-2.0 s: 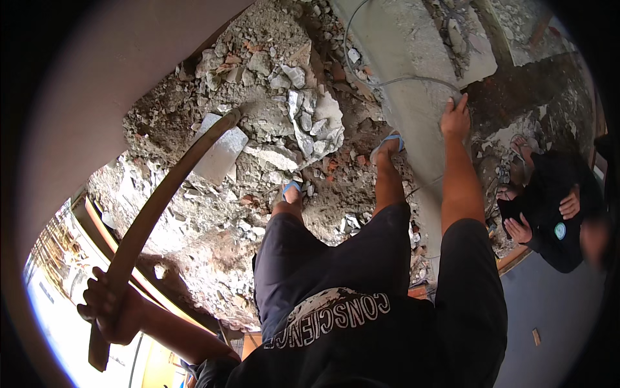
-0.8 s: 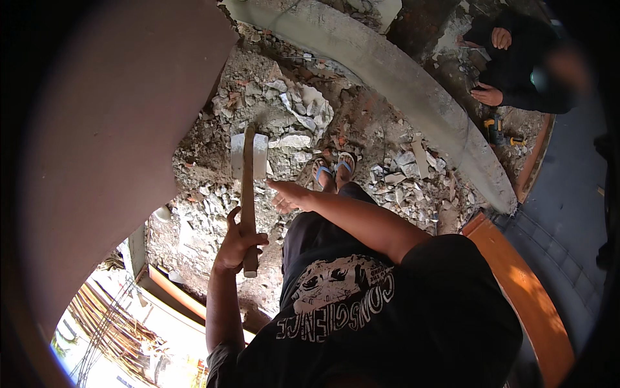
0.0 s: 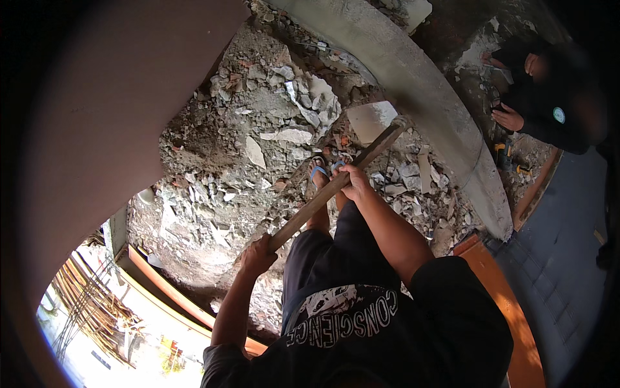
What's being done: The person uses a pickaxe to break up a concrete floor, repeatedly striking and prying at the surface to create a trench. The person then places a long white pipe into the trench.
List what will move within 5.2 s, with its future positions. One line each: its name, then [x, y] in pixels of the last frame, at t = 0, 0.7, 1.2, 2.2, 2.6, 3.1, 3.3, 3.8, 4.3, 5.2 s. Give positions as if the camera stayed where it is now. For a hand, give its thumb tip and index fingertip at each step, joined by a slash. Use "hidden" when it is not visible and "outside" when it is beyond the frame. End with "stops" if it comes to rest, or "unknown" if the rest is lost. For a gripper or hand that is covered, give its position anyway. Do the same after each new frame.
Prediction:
wooden-handled hoe with metal blade: [355, 168] [365, 143] [357, 164] [365, 153] [362, 150] [355, 164] [355, 165] [330, 200] [359, 165] [339, 188]
left hand: [273, 255]/[269, 239] [306, 204]/[304, 199] [292, 231]/[289, 225] [320, 221]/[314, 212] [330, 224]/[323, 218] [330, 225]/[324, 221] [332, 230]/[327, 226] [295, 268]/[294, 261] [327, 228]/[324, 222] [316, 241]/[313, 237]
right hand: [341, 167]/[342, 167] [351, 145]/[359, 142] [339, 170]/[344, 167] [355, 156]/[367, 154] [351, 156]/[367, 151] [349, 158]/[363, 152] [350, 159]/[363, 152] [318, 208]/[331, 199] [352, 164]/[364, 158] [341, 174]/[345, 174]

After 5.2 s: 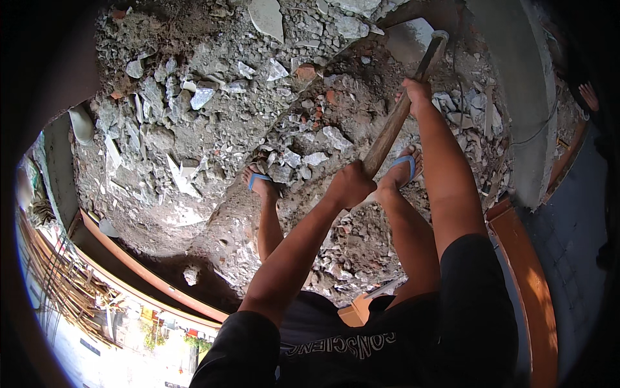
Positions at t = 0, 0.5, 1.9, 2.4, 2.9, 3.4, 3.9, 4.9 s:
wooden-handled hoe with metal blade: [409, 97] [397, 111] [402, 121] [372, 160] [429, 218] [136, 361] [219, 258] [416, 78]
left hand: [367, 183]/[356, 177] [349, 247]/[339, 233] [404, 203]/[407, 194] [379, 238]/[381, 230] outside/[444, 320] outside [162, 359]/[157, 336] [363, 173]/[355, 148]
right hand: [403, 80]/[407, 83] [377, 118]/[393, 114] [389, 96]/[390, 95] [360, 130]/[362, 129] [400, 140]/[396, 144] [139, 233]/[166, 208] [196, 242]/[222, 223] [398, 77]/[402, 79]

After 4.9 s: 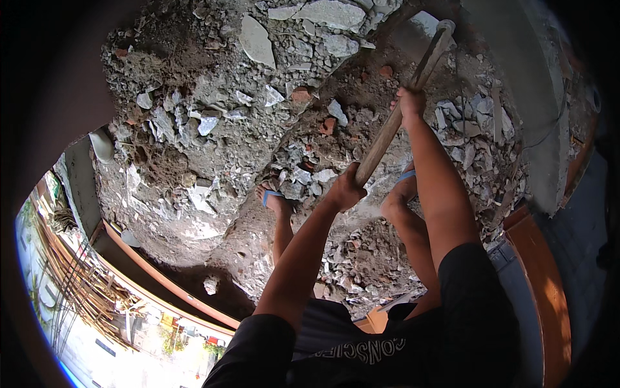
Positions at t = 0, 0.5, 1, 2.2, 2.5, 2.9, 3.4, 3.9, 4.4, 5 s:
wooden-handled hoe with metal blade: [413, 89] [371, 126] [387, 139] [374, 145] [376, 141] [376, 141] [378, 139] [399, 142] [353, 180] [387, 224]
left hand: [364, 190]/[356, 165] [327, 263]/[316, 233] unknown
right hand: [396, 90]/[400, 91] [350, 136]/[365, 133] [373, 156]/[379, 152] [357, 159]/[374, 153] [357, 160]/[374, 154] [356, 158]/[370, 155] [360, 158]/[377, 149] [391, 128]/[407, 116] [345, 163]/[350, 159] [372, 172]/[375, 173]

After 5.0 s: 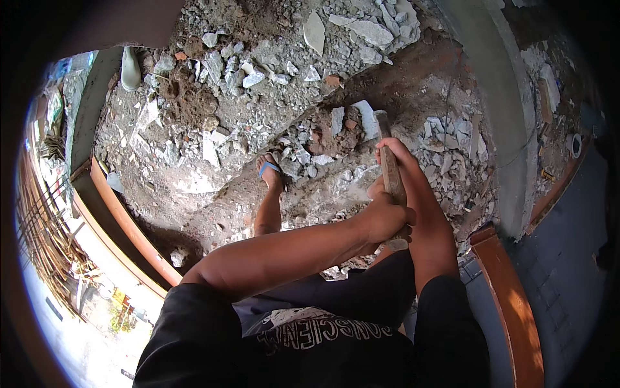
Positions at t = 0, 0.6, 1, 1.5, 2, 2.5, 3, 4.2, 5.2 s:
wooden-handled hoe with metal blade: [389, 167] [193, 180] [376, 155] [395, 112] [373, 135] [333, 151] [327, 167] [274, 195] [362, 128]
left hand: [416, 214]/[408, 210] [113, 301]/[113, 295] [277, 266]/[277, 250] [366, 185]/[361, 181] [323, 213]/[316, 202] [295, 243]/[291, 235] [315, 252]/[307, 233] [198, 293]/[195, 279] [314, 179]/[314, 171]
right hand: [376, 143]/[377, 146] [140, 225]/[167, 209] [342, 167]/[357, 161] [385, 115]/[395, 115] [360, 138]/[369, 138] [321, 158]/[332, 157] [319, 163]/[322, 163] [245, 200]/[265, 190] [359, 118]/[362, 120]

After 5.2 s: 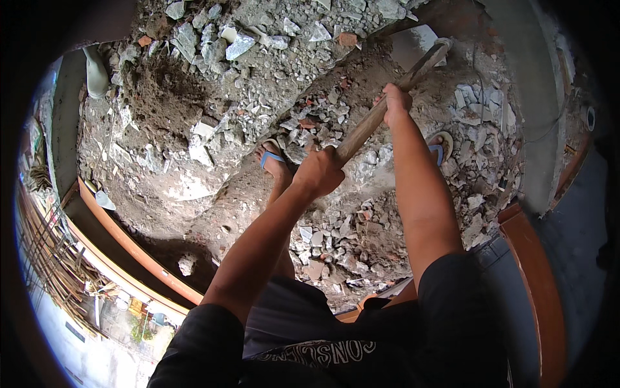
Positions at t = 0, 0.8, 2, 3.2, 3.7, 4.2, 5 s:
wooden-handled hoe with metal blade: [391, 99] [367, 131] [359, 197] [395, 137] [348, 132] [338, 139] [332, 148]
left hand: [337, 170]/[334, 159] [318, 252]/[318, 239] [364, 357]/[347, 294] [306, 247]/[301, 230] [277, 236]/[275, 225] [277, 264]/[273, 254] [258, 259]/[257, 248]
right hand: [384, 86]/[388, 89] [360, 117]/[359, 120] [350, 143]/[352, 148] [383, 125]/[387, 126] [342, 129]/[346, 131] [325, 141]/[337, 139] [315, 152]/[327, 151]

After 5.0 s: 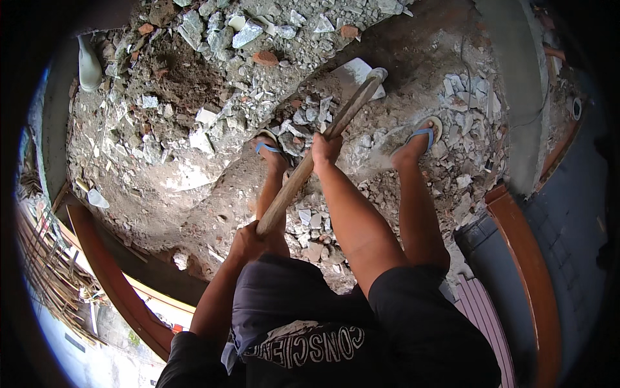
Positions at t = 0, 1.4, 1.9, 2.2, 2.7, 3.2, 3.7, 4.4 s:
wooden-handled hoe with metal blade: [333, 132] [368, 122] [305, 155] [303, 164] [346, 178] [135, 265] [361, 201] [372, 114]
left hand: [266, 240]/[263, 231] [307, 220]/[305, 208] [266, 266]/[258, 258] [274, 274]/[259, 255] [338, 321]/[317, 258] [99, 369]/[88, 362] [232, 322]/[227, 306] [308, 209]/[302, 200]
right hand: [316, 136]/[326, 135] [357, 118]/[363, 119] [294, 156]/[299, 157] [291, 163]/[294, 165] [340, 143]/[339, 147] [154, 181]/[171, 166] [322, 187]/[329, 179] [363, 105]/[365, 107]

